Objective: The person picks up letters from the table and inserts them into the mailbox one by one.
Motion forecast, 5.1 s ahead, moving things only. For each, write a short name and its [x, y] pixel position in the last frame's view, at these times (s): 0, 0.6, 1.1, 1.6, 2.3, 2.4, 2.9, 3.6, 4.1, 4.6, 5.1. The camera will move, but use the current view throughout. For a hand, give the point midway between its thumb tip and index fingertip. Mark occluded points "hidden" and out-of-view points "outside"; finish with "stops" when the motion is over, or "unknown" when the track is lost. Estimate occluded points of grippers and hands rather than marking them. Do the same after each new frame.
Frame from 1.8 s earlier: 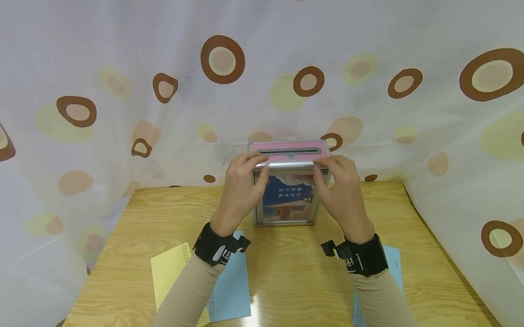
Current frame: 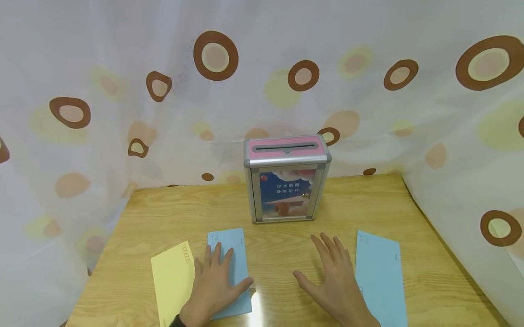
light blue envelope: [229, 271] [247, 279] [261, 285] [264, 285] [264, 283] [263, 282] [265, 282] [272, 274] [278, 262] [275, 264] [275, 265]
left hand: [249, 260] [266, 286] [283, 299] [291, 301] [291, 302] [291, 302] [291, 303] [265, 276] [273, 287] [273, 282] [274, 283]
right hand: [308, 250] [311, 251] [298, 256] [288, 252] [289, 257] [290, 257] [289, 250] [303, 234] [309, 229] [306, 232] [306, 233]

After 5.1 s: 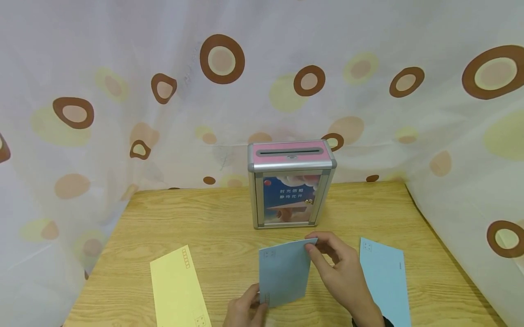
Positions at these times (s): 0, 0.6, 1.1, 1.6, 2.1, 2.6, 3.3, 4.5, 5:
light blue envelope: [285, 273] [285, 274] [287, 270] [285, 272] [286, 272] [288, 265] [289, 249] [292, 211] [299, 218]
left hand: [276, 290] [277, 289] [278, 287] [277, 285] [276, 282] [276, 273] [272, 257] [274, 216] [277, 217]
right hand: [311, 239] [312, 241] [314, 241] [312, 242] [312, 243] [314, 240] [313, 240] [316, 231] [324, 227]

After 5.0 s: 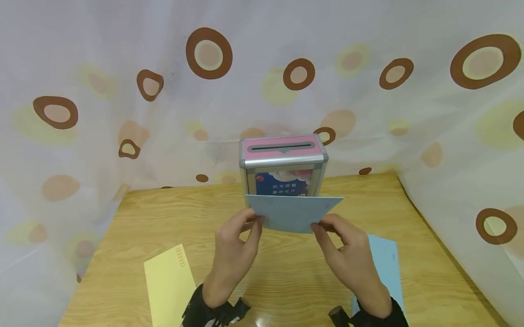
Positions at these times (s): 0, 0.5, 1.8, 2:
light blue envelope: [292, 213] [296, 215] [292, 203] [293, 198]
left hand: [270, 213] [271, 213] [267, 199] [266, 193]
right hand: [316, 221] [332, 215] [338, 202] [342, 194]

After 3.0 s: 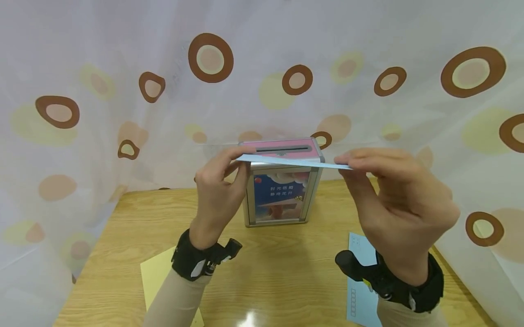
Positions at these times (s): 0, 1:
light blue envelope: [287, 162] [290, 144]
left hand: [256, 155] [264, 141]
right hand: [357, 171] [352, 145]

